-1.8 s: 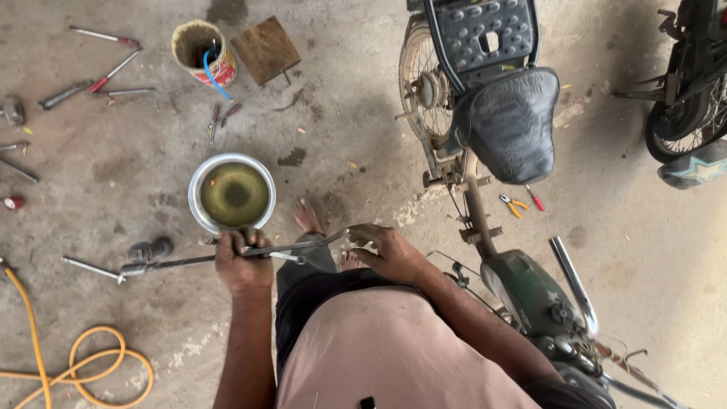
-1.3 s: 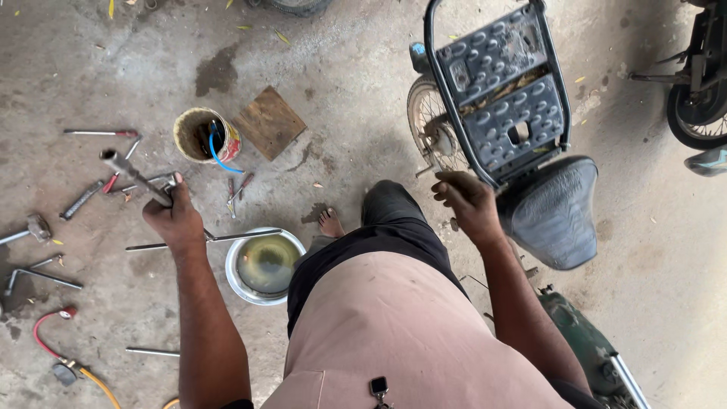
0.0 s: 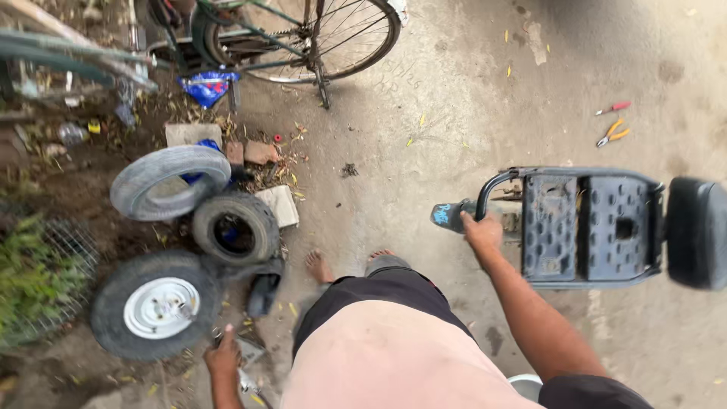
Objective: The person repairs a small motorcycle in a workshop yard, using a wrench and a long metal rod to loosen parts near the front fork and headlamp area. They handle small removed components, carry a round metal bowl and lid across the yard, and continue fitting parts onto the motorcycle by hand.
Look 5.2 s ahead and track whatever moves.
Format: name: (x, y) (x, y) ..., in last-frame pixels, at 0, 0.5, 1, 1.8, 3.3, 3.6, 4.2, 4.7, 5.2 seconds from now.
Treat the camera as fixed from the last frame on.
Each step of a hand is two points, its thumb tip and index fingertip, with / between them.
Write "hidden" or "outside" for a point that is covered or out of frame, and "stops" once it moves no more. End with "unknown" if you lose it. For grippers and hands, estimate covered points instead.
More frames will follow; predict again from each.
T-handle socket wrench: (244, 377) (437, 229) (464, 227) (301, 264) (372, 138) (423, 102) outside outside (668, 58)
combination spanner: hidden (419, 212) (451, 205) (286, 240) (361, 100) (429, 66) outside outside (666, 31)
small green motorcycle: (647, 229) (676, 242) (620, 258) (517, 262) (611, 238) stops
left hand: (231, 317)/(233, 335) (439, 226)/(466, 213) (479, 234)/(480, 233) (306, 270)/(314, 264) (375, 123)/(389, 124) (421, 86)/(423, 85) outside/(593, 1) (683, 1)/(662, 1) (684, 37)/(674, 42)
right hand: (461, 213)/(474, 224) (469, 239)/(487, 248) (467, 242)/(478, 255) (307, 284)/(319, 285) (399, 137)/(386, 119) (411, 108)/(404, 109) (504, 18)/(504, 22) (586, 18)/(579, 28) (599, 46)/(585, 59)

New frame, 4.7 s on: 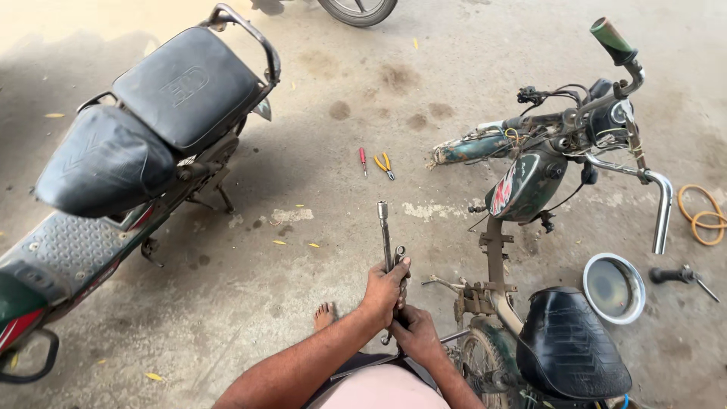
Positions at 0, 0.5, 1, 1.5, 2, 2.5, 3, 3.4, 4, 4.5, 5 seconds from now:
T-handle socket wrench: (389, 264) (426, 252) (385, 206) (374, 156) (354, 116) (353, 68) (377, 41) (379, 19) (449, 60) (416, 182) (438, 179)
combination spanner: (395, 290) (416, 258) (399, 200) (384, 150) (364, 110) (368, 67) (393, 43) (392, 16) (465, 16) (421, 161) hidden
left hand: (408, 260)/(403, 274) (425, 248)/(426, 252) (382, 192)/(396, 205) (380, 129)/(387, 146) (367, 89)/(368, 104) (367, 48)/(368, 62) (395, 26)/(394, 42) (398, 3)/(394, 16) (469, 15)/(469, 28) (415, 60)/(408, 63) (413, 30)/(405, 30)
right hand: (390, 319)/(394, 321) (401, 291)/(406, 299) (403, 233)/(402, 228) (443, 217)/(443, 215) (431, 182)/(432, 181) (454, 160)/(454, 160) (477, 156)/(487, 160) (450, 150)/(452, 154) (436, 58)/(434, 67) (417, 155)/(414, 161) (449, 157)/(445, 169)

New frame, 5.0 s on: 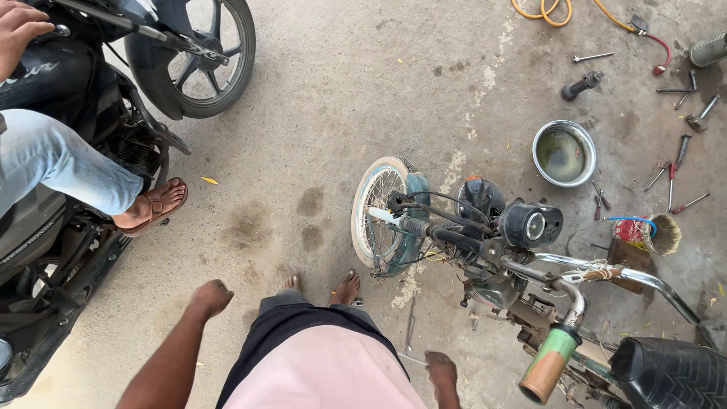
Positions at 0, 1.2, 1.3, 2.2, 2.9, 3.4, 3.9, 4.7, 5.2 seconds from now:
small green motorcycle: (517, 290) (530, 263) (537, 260) (540, 303) (533, 300) (540, 298) stops
round black headlamp: (479, 202) (479, 202) (479, 202) (435, 225) (423, 249) (429, 250) (428, 235) (418, 231) (413, 239)
left hand: (238, 290)/(228, 291) (292, 191)/(283, 187) (305, 202)/(296, 198) (434, 213)/(423, 204) (421, 199)/(450, 224) (427, 199)/(454, 228) (416, 207)/(447, 242) (417, 204)/(410, 220) (416, 215)/(400, 223)
right hand: (420, 344)/(426, 345) (538, 312)/(579, 308) (535, 321)/(574, 319) outside/(591, 404) outside (447, 329)/(470, 323) (460, 315)/(466, 319) (454, 310)/(457, 312) (420, 258)/(429, 253)

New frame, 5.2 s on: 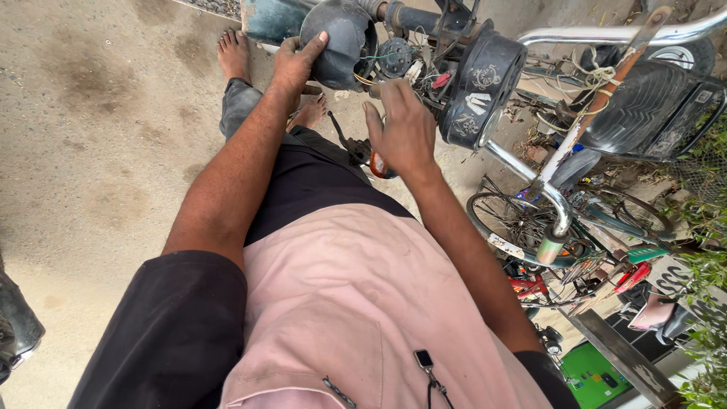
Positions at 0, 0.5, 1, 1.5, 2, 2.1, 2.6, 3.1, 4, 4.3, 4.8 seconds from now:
round black headlamp: (338, 43) (331, 39) (328, 56) (328, 56) (328, 56) (328, 56) (328, 56) (304, 42) (302, 44) (309, 47) (325, 47)
left hand: (335, 17)/(310, 24) (344, 55)/(343, 37) (372, 92)/(380, 82) (376, 101)/(368, 94) (370, 101)/(370, 81) (370, 103)/(369, 85) (363, 101)/(362, 87) (315, 59)/(311, 48) (311, 80)/(297, 71) (325, 102)/(314, 89) (321, 94)/(309, 83)
right hand: (367, 105)/(377, 91) (378, 90)/(374, 73) (383, 95)/(381, 64) (381, 104)/(378, 81) (376, 105)/(381, 97) (376, 106)/(381, 97) (365, 105)/(370, 92) (365, 96)/(375, 86) (377, 105)/(385, 90) (363, 63)/(362, 25) (359, 57)/(373, 68)

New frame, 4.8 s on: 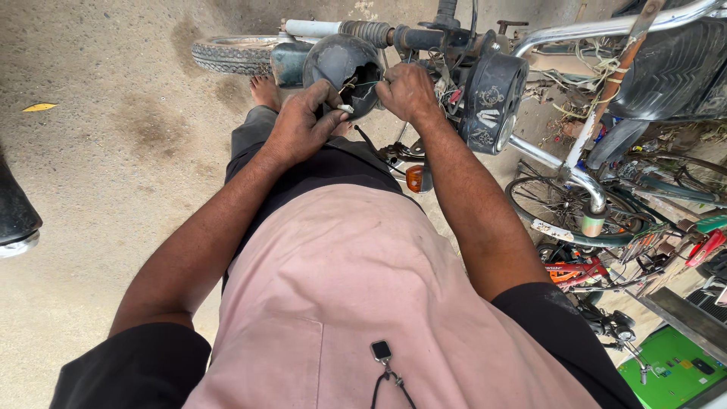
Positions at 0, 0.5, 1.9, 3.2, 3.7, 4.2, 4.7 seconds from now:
round black headlamp: (343, 75) (324, 97) (303, 79) (333, 114) (365, 159) (358, 168) (360, 164)
left hand: (345, 117)/(334, 110) (334, 121)/(323, 113) (366, 96)/(357, 87) (327, 84)/(302, 56) (360, 105)/(360, 108) (384, 142)/(368, 133) (384, 123)/(369, 127)
right hand: (374, 77)/(389, 83) (357, 102)/(366, 99) (350, 123)/(353, 78) (382, 103)/(366, 82) (408, 131)/(391, 120) (393, 124)/(386, 113) (392, 112)/(384, 110)

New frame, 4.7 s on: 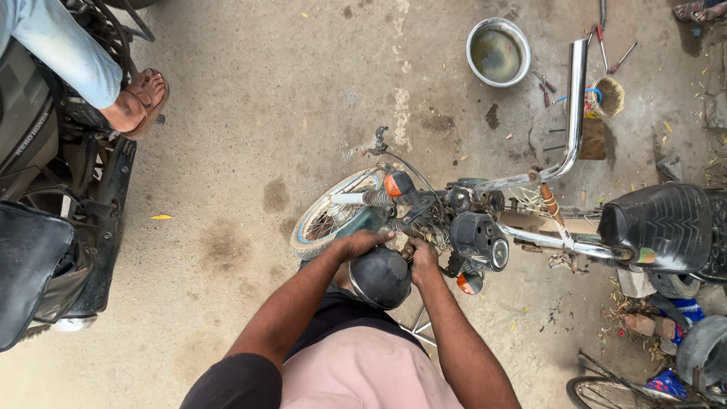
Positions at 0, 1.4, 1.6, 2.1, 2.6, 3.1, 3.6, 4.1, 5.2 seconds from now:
round black headlamp: (379, 277) (381, 274) (378, 281) (376, 282) (379, 292) (378, 295) (366, 290) (331, 250) (272, 216)
left hand: (399, 233)/(390, 245) (419, 230)/(419, 240) (415, 245)/(400, 250) (407, 259)/(399, 261) (407, 256)/(414, 260) (414, 218)/(424, 217) (395, 212)/(406, 213) (327, 211)/(363, 222) (248, 175)/(267, 181)
right hand: (408, 231)/(402, 229) (414, 223)/(410, 224) (411, 228)/(403, 223) (417, 231)/(408, 226) (423, 248)/(411, 241) (407, 244)/(407, 248) (402, 252)/(391, 247) (403, 232)/(392, 220) (325, 175)/(309, 180)

